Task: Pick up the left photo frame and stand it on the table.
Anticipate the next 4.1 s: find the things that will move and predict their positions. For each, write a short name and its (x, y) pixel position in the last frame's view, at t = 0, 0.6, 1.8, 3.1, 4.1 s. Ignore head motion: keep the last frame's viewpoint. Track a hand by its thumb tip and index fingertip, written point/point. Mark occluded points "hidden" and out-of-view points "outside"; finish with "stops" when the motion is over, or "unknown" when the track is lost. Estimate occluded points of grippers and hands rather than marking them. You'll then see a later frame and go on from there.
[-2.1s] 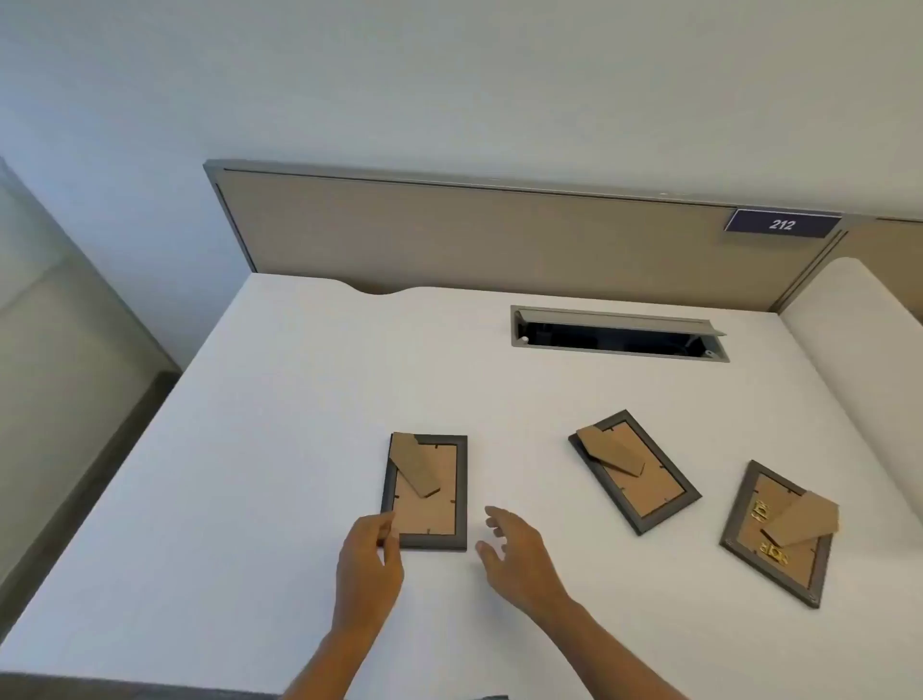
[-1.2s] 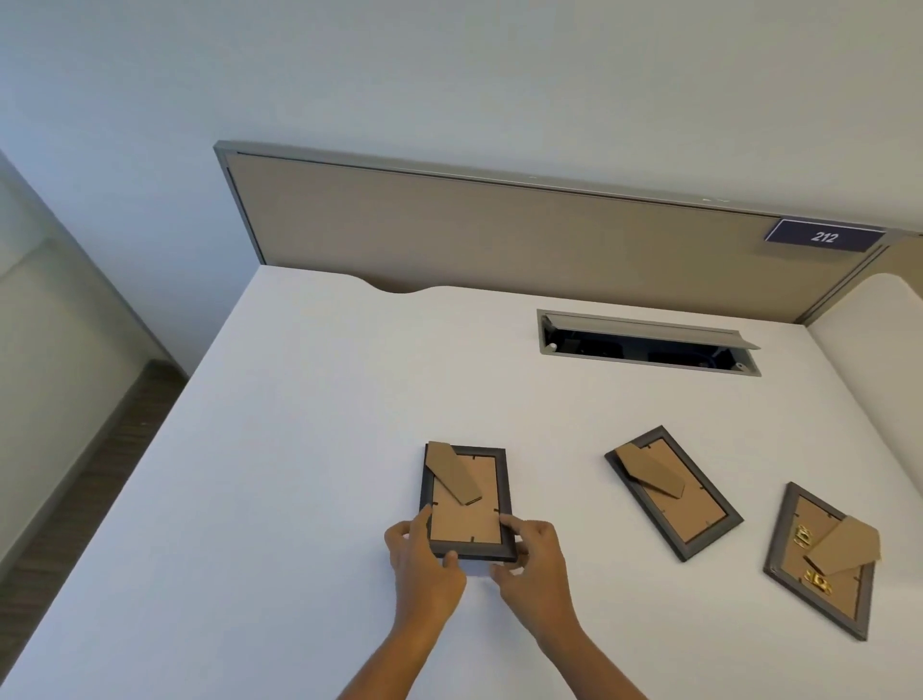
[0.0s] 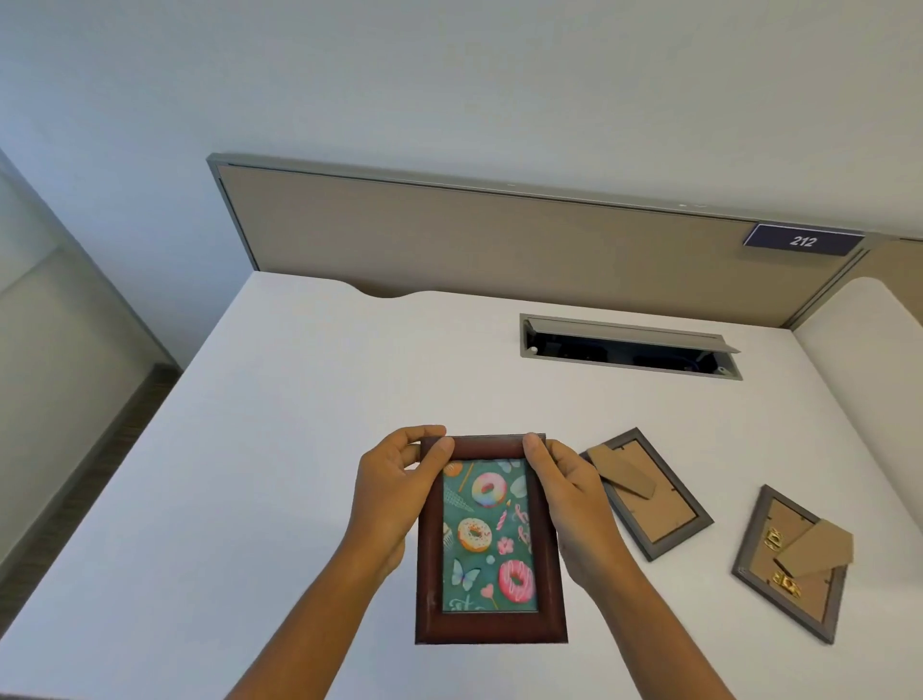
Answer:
brown photo frame with donut picture: (489, 535) (526, 534) (521, 480) (528, 502) (542, 490)
left hand: (443, 436)/(439, 431) (481, 432)/(474, 431) (478, 430)/(487, 426) (478, 469)/(469, 412) (502, 429)/(506, 421)
right hand: (527, 439)/(511, 463) (567, 435)/(547, 463) (549, 527)/(542, 482) (584, 442)/(576, 402) (586, 484)/(550, 470)

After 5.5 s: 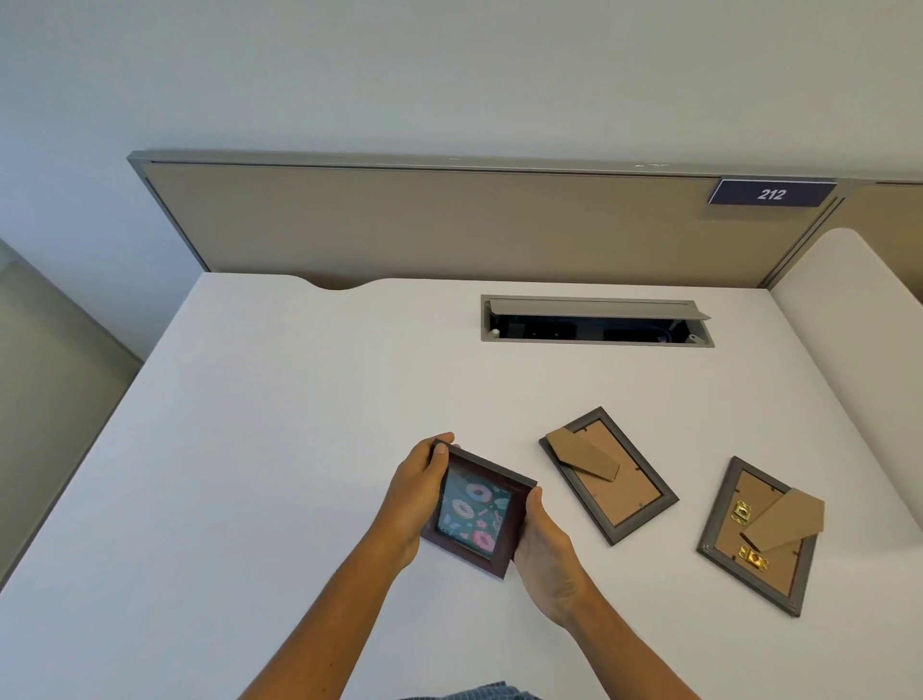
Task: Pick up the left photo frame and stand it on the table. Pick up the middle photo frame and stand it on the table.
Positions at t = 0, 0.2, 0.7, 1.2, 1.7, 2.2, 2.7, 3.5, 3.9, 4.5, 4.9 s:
black photo frame with birthday picture: (609, 475) (609, 475) (609, 475) (609, 475) (609, 475) (616, 471) (625, 453) (700, 513) (669, 520) (620, 539) (630, 543)
left hand: (436, 442)/(452, 435) (439, 444)/(452, 439) (449, 454)/(443, 440) (621, 550)/(624, 497) (640, 532)/(584, 503) (638, 529)/(601, 493) (619, 494)/(612, 461) (621, 435)/(631, 414) (612, 461)/(637, 464) (557, 475)/(584, 483) (566, 475)/(593, 485)
right hand: (517, 491)/(492, 485) (518, 494)/(495, 490) (526, 511)/(505, 508) (610, 506)/(614, 487) (636, 509)/(653, 482) (637, 510)/(655, 472) (661, 481)/(663, 452) (746, 437)/(725, 432) (735, 433)/(705, 434) (678, 450)/(660, 453) (689, 455)/(669, 457)

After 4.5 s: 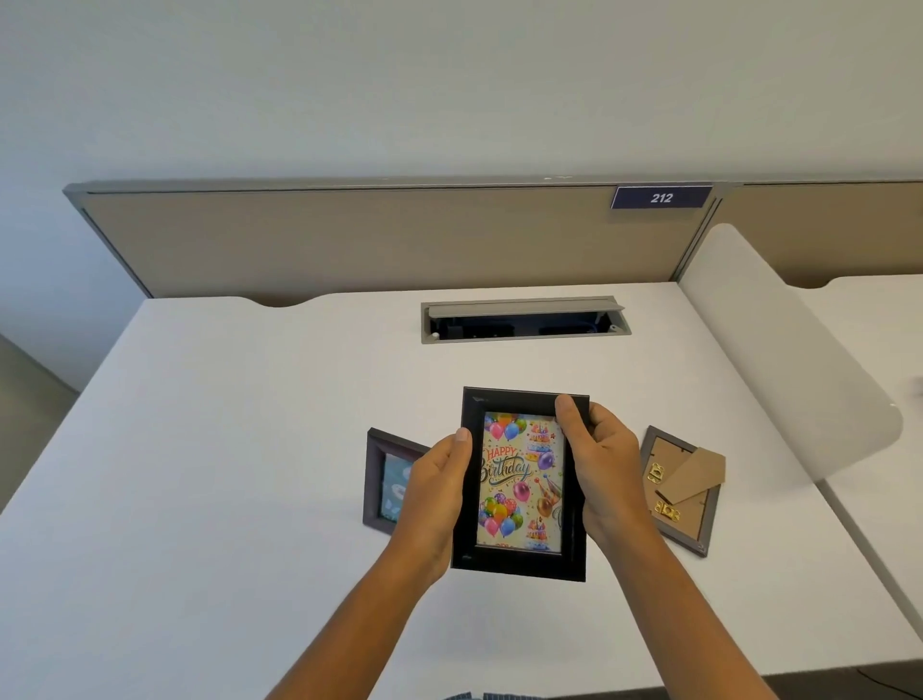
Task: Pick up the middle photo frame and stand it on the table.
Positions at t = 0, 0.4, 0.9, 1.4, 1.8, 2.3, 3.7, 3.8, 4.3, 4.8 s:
black photo frame with birthday picture: (522, 483) (531, 486) (562, 477) (590, 472) (587, 465) (584, 463) (569, 477) stops
left hand: (464, 433)/(489, 439) (472, 432)/(497, 440) (504, 433)/(528, 443) (536, 429)/(553, 423) (524, 413)/(567, 414) (532, 408)/(564, 419) (516, 406)/(539, 434) (517, 406)/(540, 433) (550, 417)/(533, 406) (688, 520)/(682, 475)
right hand: (564, 402)/(553, 408) (572, 404)/(561, 411) (612, 418)/(580, 434) (648, 429)/(595, 453) (583, 489)/(584, 438) (586, 500)/(589, 445) (585, 471)/(570, 466) (584, 471)/(569, 467) (586, 483)/(587, 461) (682, 519)/(695, 501)

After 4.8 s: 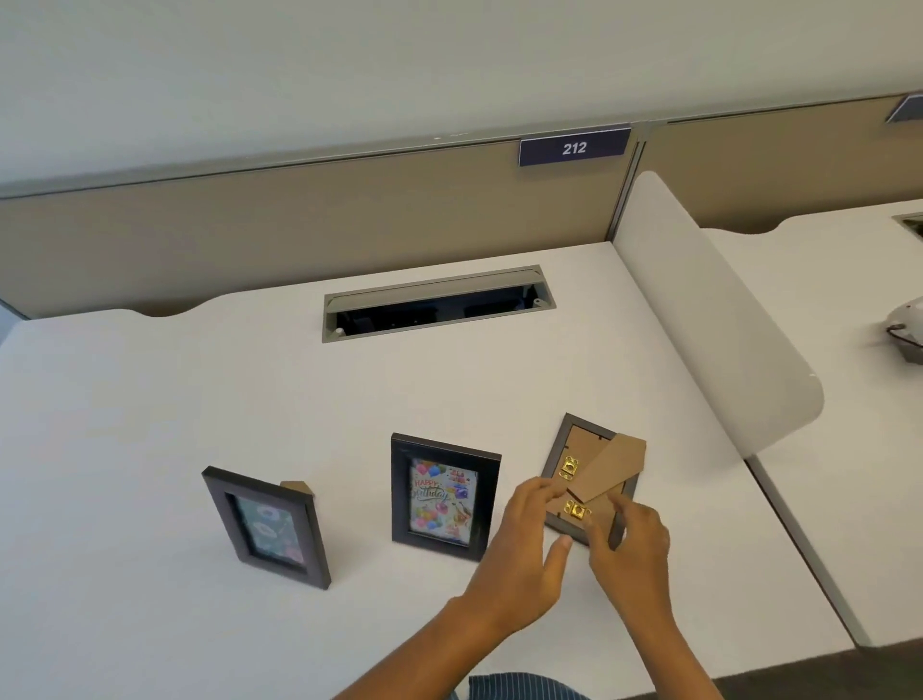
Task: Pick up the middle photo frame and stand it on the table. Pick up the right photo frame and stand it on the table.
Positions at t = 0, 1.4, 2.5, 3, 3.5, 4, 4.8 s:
black photo frame with flower pot picture: (590, 481) (610, 477) (609, 538) (596, 523) (619, 485) (631, 466) (626, 478)
left hand: (571, 537)/(568, 485) (574, 494)/(582, 464) (573, 414)/(557, 399) (558, 404)/(543, 388) (571, 419)/(577, 404) (581, 422)/(591, 409) (599, 418)/(610, 405)
right hand: (586, 522)/(605, 499) (640, 502)/(646, 489) (686, 442)/(671, 451) (682, 432)/(650, 448) (660, 486)/(654, 471) (655, 500)/(656, 455) (652, 465)/(651, 449)

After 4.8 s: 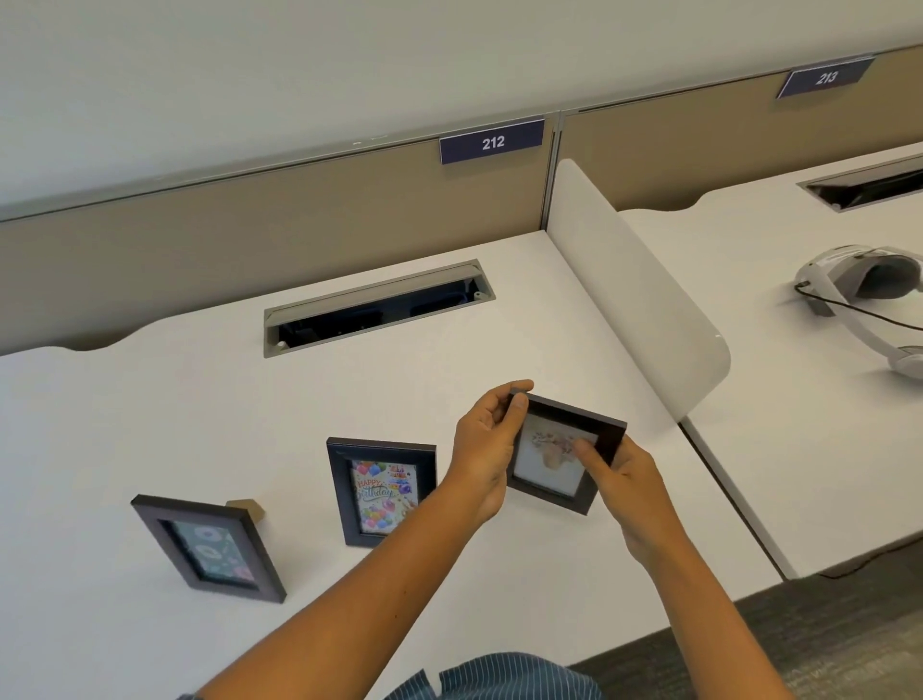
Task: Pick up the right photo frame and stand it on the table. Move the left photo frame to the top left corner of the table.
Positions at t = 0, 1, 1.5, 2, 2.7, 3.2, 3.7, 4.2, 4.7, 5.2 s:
brown photo frame with donut picture: (212, 550) (212, 550) (212, 550) (212, 550) (212, 550) (212, 550) (194, 554) (181, 553) (30, 502) outside
left hand: (521, 397)/(532, 384) (516, 397)/(525, 386) (531, 429)/(490, 397) (550, 496)/(501, 425) (351, 550)/(316, 462) (71, 511)/(81, 490) (120, 507)/(169, 526) (121, 500)/(188, 509) outside/(68, 479) outside
right hand: (578, 436)/(576, 421) (570, 435)/(567, 423) (559, 457)/(582, 422) (565, 476)/(622, 423) (411, 499)/(448, 430) (218, 528)/(258, 472) (209, 505)/(231, 520) (218, 497)/(226, 508) (91, 485)/(116, 487) outside

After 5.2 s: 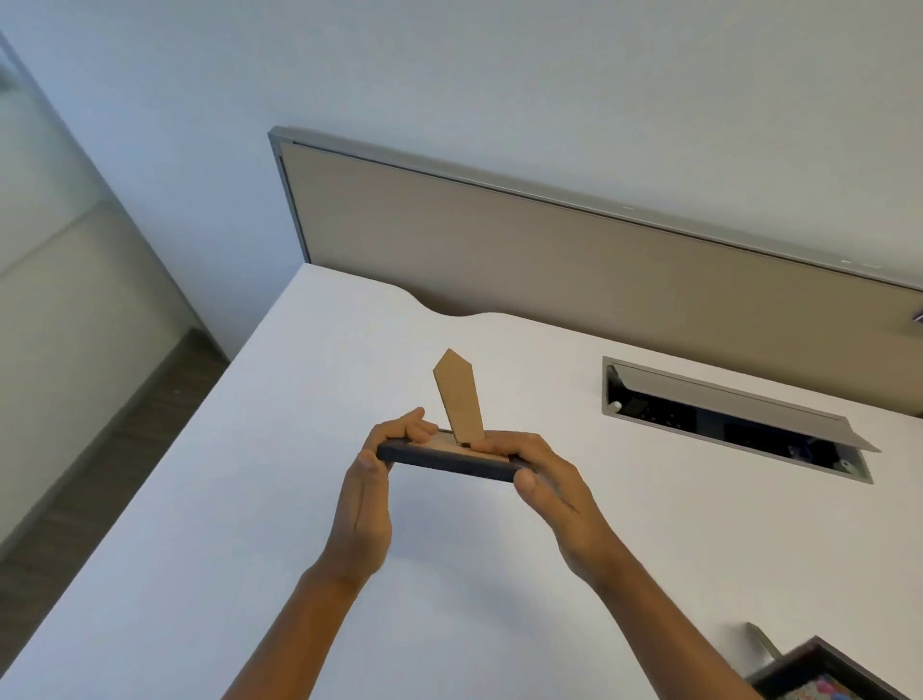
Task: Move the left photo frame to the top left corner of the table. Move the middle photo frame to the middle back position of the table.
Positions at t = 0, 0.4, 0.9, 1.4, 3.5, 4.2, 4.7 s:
brown photo frame with donut picture: (453, 456) (374, 352) (338, 310) (319, 302) stops
black photo frame with birthday picture: (825, 683) (825, 683) (825, 683) (825, 683) (825, 683) (825, 683) outside
left hand: (383, 443)/(421, 429) (302, 320)/(338, 316) (272, 267)/(305, 278) (257, 262)/(288, 273) unknown
right hand: (512, 460)/(483, 442) (412, 283)/(386, 319) (365, 240)/(348, 281) (341, 238)/(326, 276) unknown

